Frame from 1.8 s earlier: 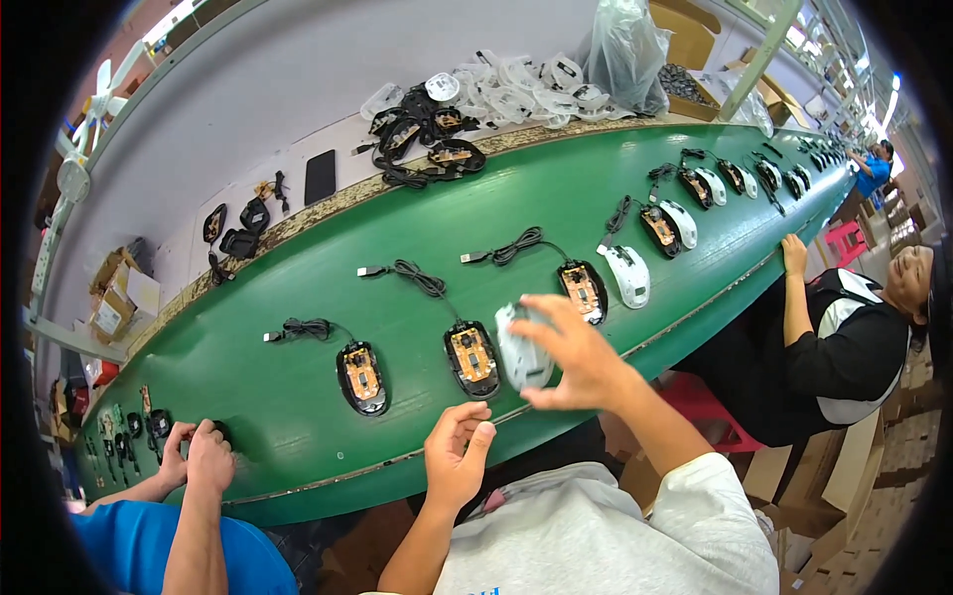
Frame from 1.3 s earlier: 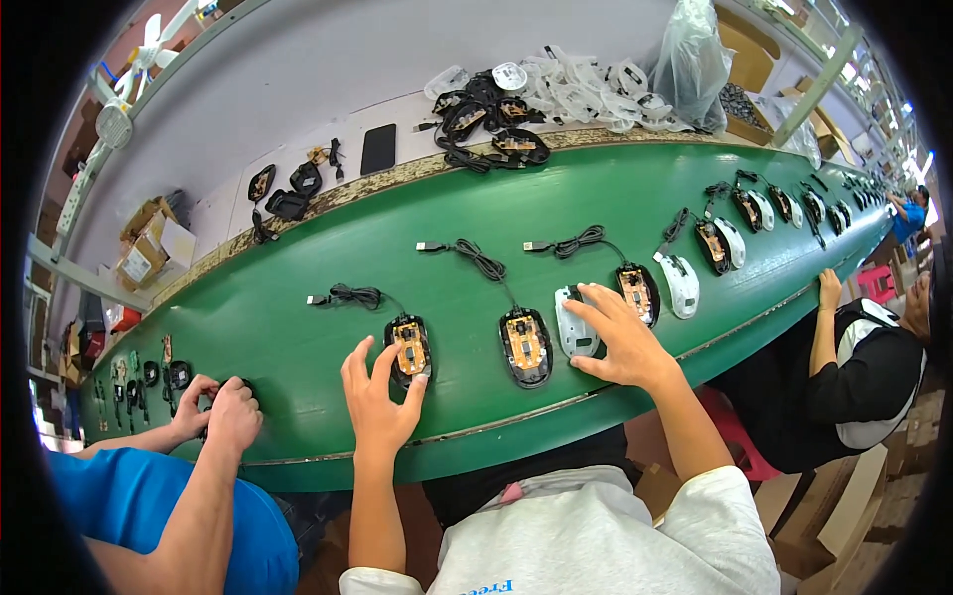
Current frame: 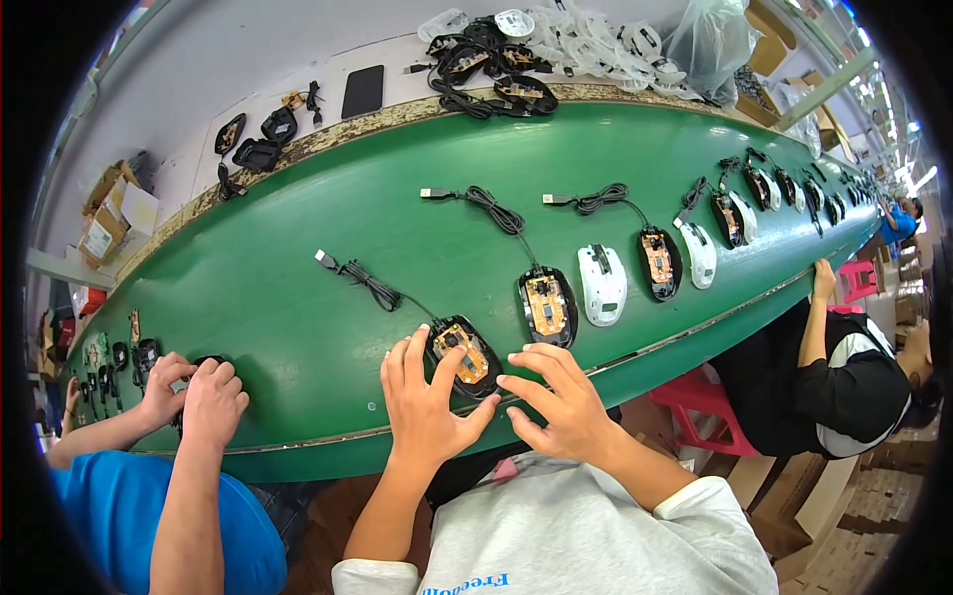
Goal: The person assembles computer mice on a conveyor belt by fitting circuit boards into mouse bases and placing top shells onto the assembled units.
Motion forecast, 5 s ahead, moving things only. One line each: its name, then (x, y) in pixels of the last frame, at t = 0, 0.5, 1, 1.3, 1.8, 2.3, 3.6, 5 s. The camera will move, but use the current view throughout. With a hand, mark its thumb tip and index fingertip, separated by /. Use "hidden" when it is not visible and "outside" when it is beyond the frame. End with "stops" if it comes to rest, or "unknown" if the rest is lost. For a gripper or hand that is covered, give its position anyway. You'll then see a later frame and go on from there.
black wired mouse base with circuit board: (463, 357) (448, 350) (436, 348) (427, 342) (467, 323) stops
white mouse top shell: hidden hidden hidden hidden hidden hidden (498, 309) (527, 300)
left hand: (485, 395)/(464, 348) (470, 393)/(447, 343) (457, 386)/(441, 338) (443, 383)/(431, 331) (436, 394)/(419, 339) (415, 397)/(406, 382) (433, 401)/(424, 381) (397, 398)/(389, 385)
right hand: (515, 408)/(503, 381) (475, 391)/(464, 345) (455, 378)/(452, 332) (494, 397)/(486, 363) (590, 308)/(590, 285) (585, 89)/(581, 67) (497, 285)/(490, 255) (555, 361)/(577, 390)

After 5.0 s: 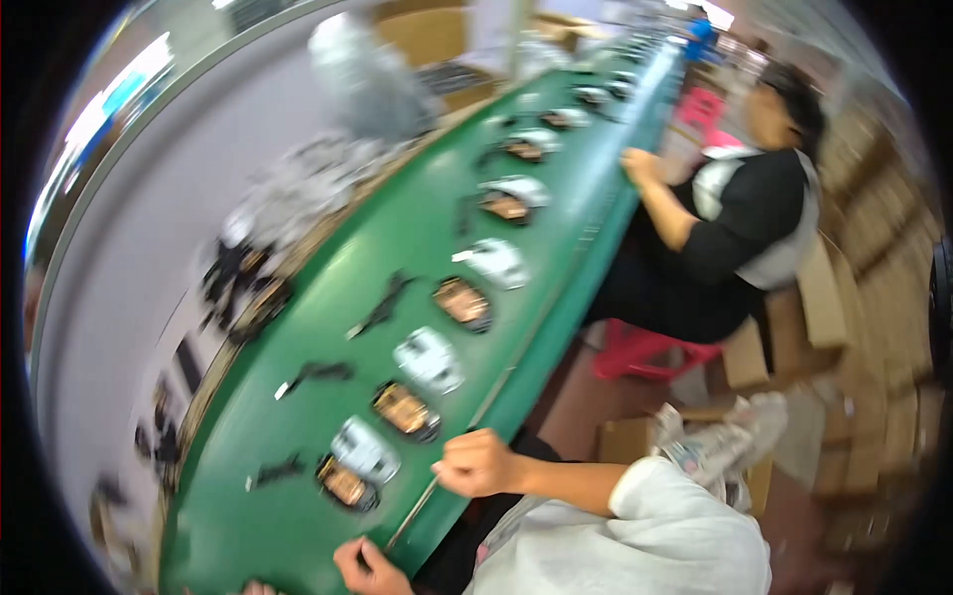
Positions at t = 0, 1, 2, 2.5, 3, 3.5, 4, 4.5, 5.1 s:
black wired mouse base with circuit board: hidden (255, 579) (301, 555) (339, 551) (348, 560) (349, 565) (353, 561) stops
left hand: (372, 545)/(360, 539) (398, 551)/(409, 570) (327, 560)/(299, 555) (401, 562)/(361, 552) (388, 566)/(332, 533) (400, 566)/(354, 549) (397, 565)/(370, 549) stops
right hand: (440, 461)/(472, 471) (479, 442)/(508, 450) (473, 446)/(499, 455) (423, 522)/(424, 521) (378, 529)/(359, 535) (404, 541)/(377, 543) (413, 538)/(380, 542) (404, 541)/(381, 545) (391, 540)/(386, 538)

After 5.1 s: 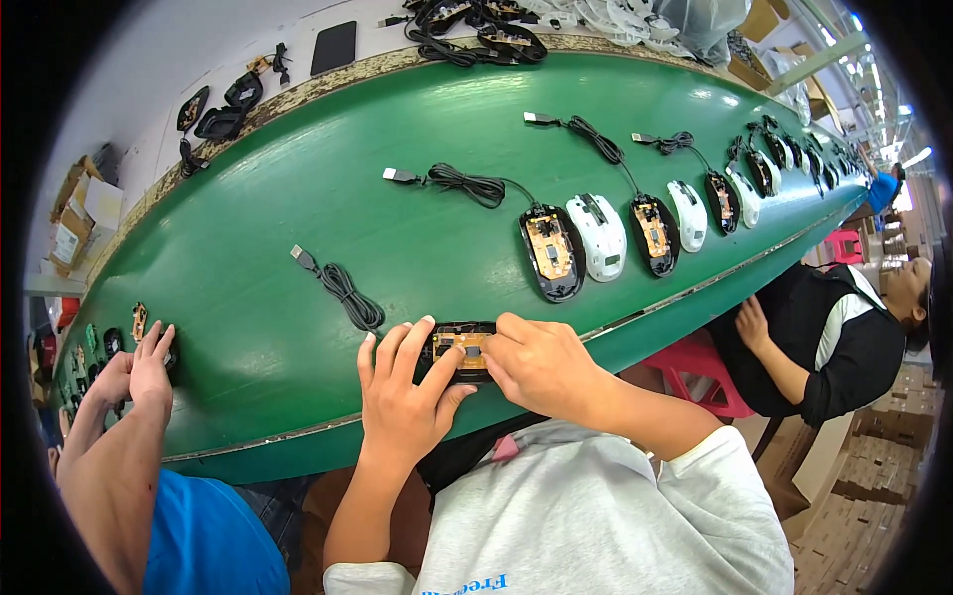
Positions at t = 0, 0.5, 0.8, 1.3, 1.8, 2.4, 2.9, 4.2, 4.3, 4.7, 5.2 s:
black wired mouse base with circuit board: (465, 353) (474, 350) (476, 350) (473, 351) (461, 354) (459, 339) (453, 329) (441, 298) (433, 294) (439, 279) (428, 280)
right hand: (496, 352)/(497, 347) (493, 354)/(480, 343) (503, 359)/(480, 343) (474, 366)/(473, 324) (472, 359)/(479, 323) (484, 368)/(481, 323) (490, 367)/(484, 321) (560, 275)/(565, 220) (589, 205)/(592, 161) (537, 53)/(534, 37) (571, 55)/(559, 52)

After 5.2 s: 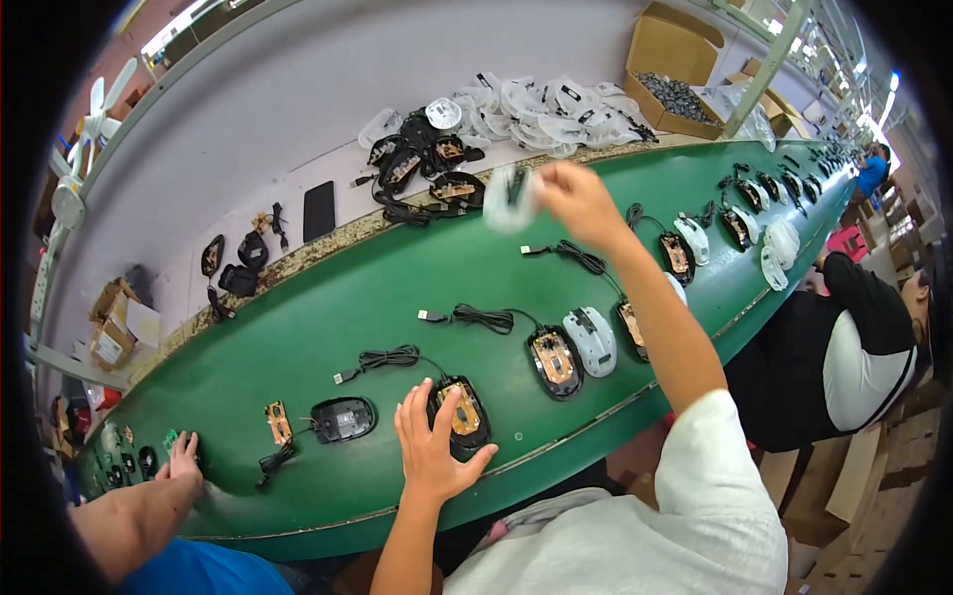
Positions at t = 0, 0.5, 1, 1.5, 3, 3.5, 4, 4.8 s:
black wired mouse base with circuit board: (459, 415) (464, 409) (514, 373) stops
white mouse top shell: (509, 198) (506, 411) (468, 445) stops
black mouse base: (344, 419) (344, 419) (349, 411) (367, 423) (367, 423) (376, 415) (388, 428) (401, 421)
orange circuit board with cable: (278, 422) (278, 422) (278, 422) (301, 415) (360, 430) (370, 435) (365, 434) (387, 434)
left hand: (491, 449)/(459, 390) (494, 449)/(457, 391) (364, 431)/(327, 382) (340, 448)/(287, 421) (354, 402)/(329, 353) (379, 436)/(345, 375) (390, 443)/(367, 411) (402, 441)/(383, 425)
right hand: (538, 191)/(529, 189) (523, 357)/(523, 343) (509, 401)/(501, 381) (319, 382)/(299, 385) (382, 401)/(362, 401) (400, 419)/(397, 406) (394, 425)/(394, 423) (422, 419)/(406, 407)

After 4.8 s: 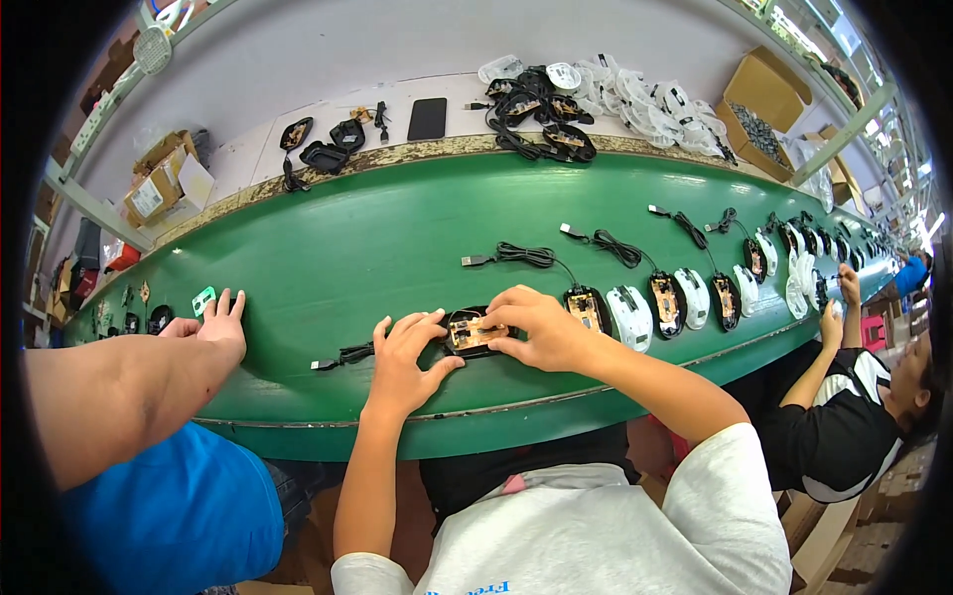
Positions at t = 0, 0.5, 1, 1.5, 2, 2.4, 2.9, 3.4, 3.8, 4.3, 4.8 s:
black mouse base: (476, 332) (477, 332) (481, 330) (484, 328) (485, 328) (487, 328) (492, 325) (496, 337) (503, 343) stops
orange circuit board with cable: (476, 332) (485, 321) (478, 327) (482, 326) (485, 327) (487, 326) (491, 327) (495, 338) (503, 343) stops
left hand: (459, 361)/(444, 339) (463, 359)/(451, 333) (464, 355)/(455, 330) (469, 355)/(460, 330) (473, 355)/(463, 331) (475, 357)/(463, 328) (484, 358)/(478, 319) (482, 366)/(487, 337) stops
right hand: (493, 339)/(483, 321) (505, 333)/(497, 319) (495, 334)/(487, 325) (505, 332)/(494, 322) (506, 332)/(493, 322) (504, 330)/(488, 321) (513, 328)/(497, 317) (520, 350)/(500, 337) (538, 363)/(521, 343) (542, 368)/(523, 343) (540, 359)/(520, 337)

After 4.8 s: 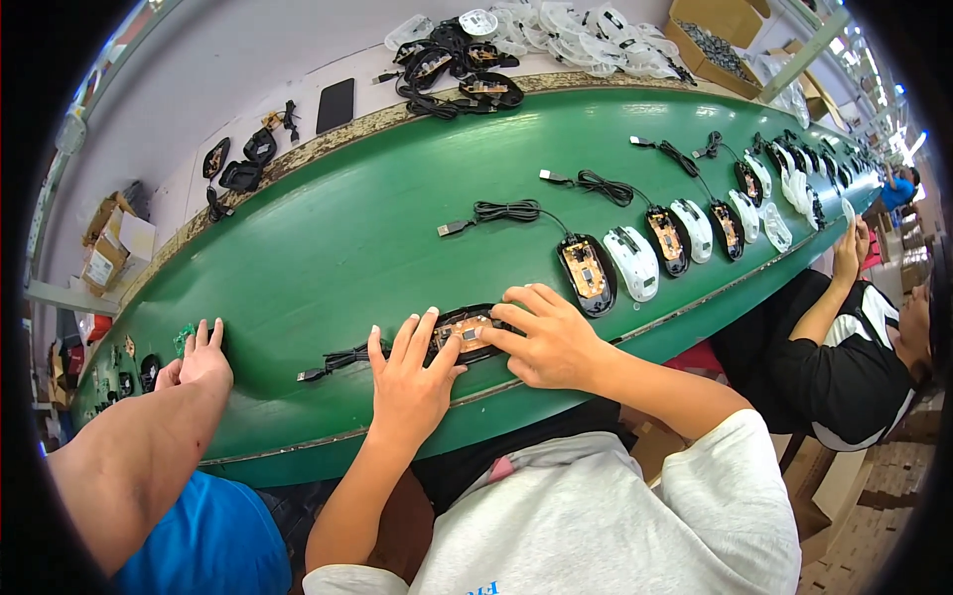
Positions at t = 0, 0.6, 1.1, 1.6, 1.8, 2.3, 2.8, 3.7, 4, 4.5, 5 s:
black mouse base: (468, 335) (475, 331) (472, 330) (483, 328) (481, 323) (475, 325) (470, 326) (484, 324) (491, 327) (462, 321) (454, 319)
orange circuit board with cable: (468, 335) (475, 331) (472, 330) (481, 328) (480, 323) (476, 323) (469, 323) (483, 321) (490, 324) (462, 319) (454, 314)
left hand: (454, 367)/(453, 336) (457, 364)/(460, 331) (465, 362)/(464, 328) (466, 364)/(469, 329) (458, 354)/(465, 321) (445, 362)/(456, 323) (456, 366)/(459, 323) (502, 365)/(482, 317) (506, 369)/(490, 319) (468, 361)/(460, 312) (476, 357)/(455, 309)
right hand: (515, 346)/(485, 326) (529, 338)/(508, 315) (491, 350)/(476, 310) (507, 349)/(492, 310) (505, 354)/(486, 317) (484, 360)/(487, 324) (523, 367)/(527, 375) (534, 364)/(531, 356) (514, 338)/(511, 302) (502, 354)/(504, 314) (568, 163)/(566, 140)

